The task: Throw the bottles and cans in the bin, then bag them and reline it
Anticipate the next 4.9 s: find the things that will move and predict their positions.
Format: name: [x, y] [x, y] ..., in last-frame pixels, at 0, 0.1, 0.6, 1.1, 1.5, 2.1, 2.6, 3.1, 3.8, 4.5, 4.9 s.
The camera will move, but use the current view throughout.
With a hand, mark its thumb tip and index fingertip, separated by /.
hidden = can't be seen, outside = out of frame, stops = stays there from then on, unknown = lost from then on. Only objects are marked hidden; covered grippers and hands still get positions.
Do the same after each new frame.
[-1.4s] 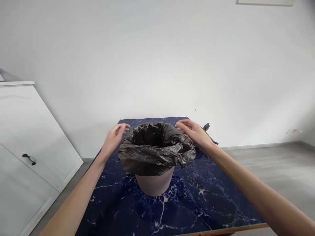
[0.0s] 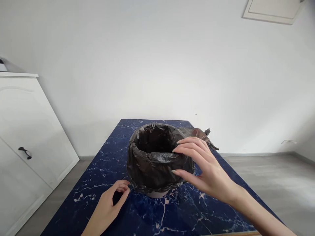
pinkish plastic bin: [157, 184] [156, 184] [194, 189] [225, 181] [221, 182] stops
black bin liner: [159, 159] [158, 159] [202, 169] [237, 160] [232, 159] stops
black plastic trash bag: [200, 137] [200, 137] [200, 137] [200, 137] [200, 137] [200, 137] [200, 137] [200, 137] [186, 140] [176, 135] [171, 137]
left hand: [130, 188]/[130, 184] [129, 189]/[130, 187] [130, 193]/[131, 192] [129, 193]/[130, 192] [138, 187]/[138, 188] [144, 157]/[145, 157] [145, 160]/[146, 161] stops
right hand: [177, 169]/[176, 155] [171, 167]/[174, 159] [214, 178]/[218, 178] [248, 164]/[252, 159] [193, 182]/[188, 176] [158, 157]/[155, 153] [158, 159]/[155, 155] [164, 153]/[160, 147] [183, 146]/[189, 138] [183, 145]/[187, 138] [179, 145]/[179, 141]

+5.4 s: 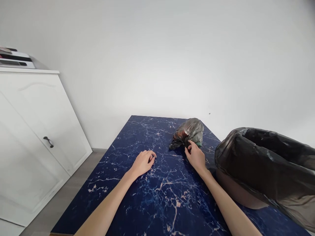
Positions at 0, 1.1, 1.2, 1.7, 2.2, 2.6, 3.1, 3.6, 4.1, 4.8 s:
black plastic trash bag: [190, 134] [191, 136] [190, 136] [172, 142] [165, 144] [167, 144] [165, 146] [167, 145] [161, 145] [148, 156]
left hand: [154, 158]/[156, 158] [154, 158]/[156, 159] [154, 158]/[156, 159] [156, 155]/[159, 151] [157, 154]/[155, 154] [151, 148]/[150, 150] [157, 153]/[159, 151] [155, 151]/[156, 152] [142, 141]/[142, 144] [124, 147]/[123, 144]
right hand: [187, 148]/[188, 142] [187, 149]/[187, 143] [186, 150]/[187, 146] [171, 155]/[172, 153] [171, 153]/[174, 152] [183, 145]/[185, 145] [170, 155]/[172, 147] [164, 164]/[170, 154] [167, 158]/[171, 148] [164, 160]/[162, 160]

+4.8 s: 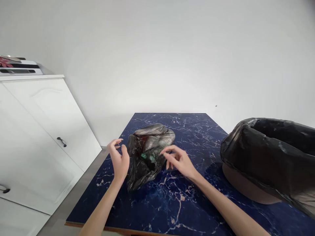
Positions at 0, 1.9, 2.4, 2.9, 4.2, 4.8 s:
black plastic trash bag: [149, 152] [149, 156] [154, 156] [155, 154] [164, 153] [162, 153]
left hand: [126, 144]/[125, 141] [152, 153]/[152, 145] [150, 150]/[151, 145] [124, 137]/[125, 137] [125, 133]/[112, 127] [129, 139]/[116, 136]
right hand: [165, 156]/[163, 155] [177, 144]/[177, 151] [183, 141]/[183, 140] [191, 138]/[190, 141] [200, 138]/[201, 140] [198, 139]/[198, 141]

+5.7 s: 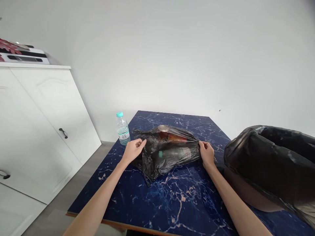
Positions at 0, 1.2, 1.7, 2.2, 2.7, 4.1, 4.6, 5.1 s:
black plastic trash bag: [165, 151] [171, 148] [167, 150] [167, 151] [167, 149] [169, 151] [174, 149] [176, 152]
clear bottle with teal cap: [174, 154] [157, 146] [113, 141] [112, 138] [115, 136] stops
orange soda can: hidden hidden hidden hidden hidden [173, 148] [138, 149] [101, 160]
left hand: [147, 140]/[141, 149] [153, 145]/[152, 140] [107, 124]/[105, 121] [118, 131]/[110, 126] [123, 146]/[113, 137] [179, 153]/[178, 145] [142, 156]/[133, 141] [103, 163]/[94, 148]
right hand: [199, 140]/[199, 143] [207, 139]/[207, 140] [206, 140]/[205, 141] [205, 139]/[204, 142] [204, 139]/[204, 141] [196, 138]/[193, 138] [210, 137]/[208, 137] [210, 138]/[207, 138]

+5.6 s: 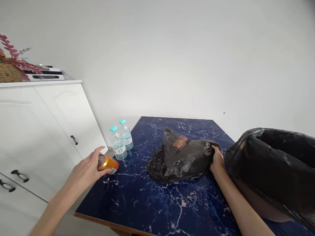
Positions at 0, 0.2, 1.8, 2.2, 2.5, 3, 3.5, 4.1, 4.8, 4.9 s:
orange soda can: [181, 142] [181, 142] [181, 142] [183, 139] [167, 147] [143, 148] [140, 145] [139, 143] [135, 144] [135, 144]
right hand: [212, 144]/[209, 146] [212, 144]/[209, 145] [204, 141]/[203, 143] [206, 142]/[205, 143] [210, 143]/[209, 144] [209, 144]/[208, 146] [208, 144]/[206, 145] [205, 144]/[203, 145] [200, 147]/[199, 148] [200, 148]/[199, 149]

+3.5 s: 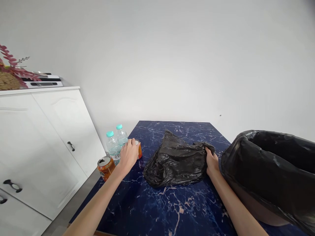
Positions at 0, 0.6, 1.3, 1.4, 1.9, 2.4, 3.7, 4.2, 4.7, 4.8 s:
black plastic trash bag: [176, 162] [176, 163] [177, 165] [178, 166] [179, 183] [176, 198] [172, 201] [171, 204] [179, 198] [178, 194]
left hand: [139, 143]/[135, 141] [138, 147]/[138, 139] [157, 167]/[158, 163] [158, 167]/[158, 161] [146, 184]/[146, 171] [167, 197]/[173, 177] [153, 203]/[164, 199] [133, 233]/[150, 225] [152, 167]/[154, 165] [153, 158]/[156, 151]
right hand: [205, 147]/[204, 149] [202, 148]/[201, 149] [197, 151]/[197, 152] [197, 152]/[197, 153] [201, 177]/[216, 158] [186, 199]/[183, 179] outside/[191, 207] outside/[198, 216] [220, 223]/[213, 219] [215, 209]/[212, 210]

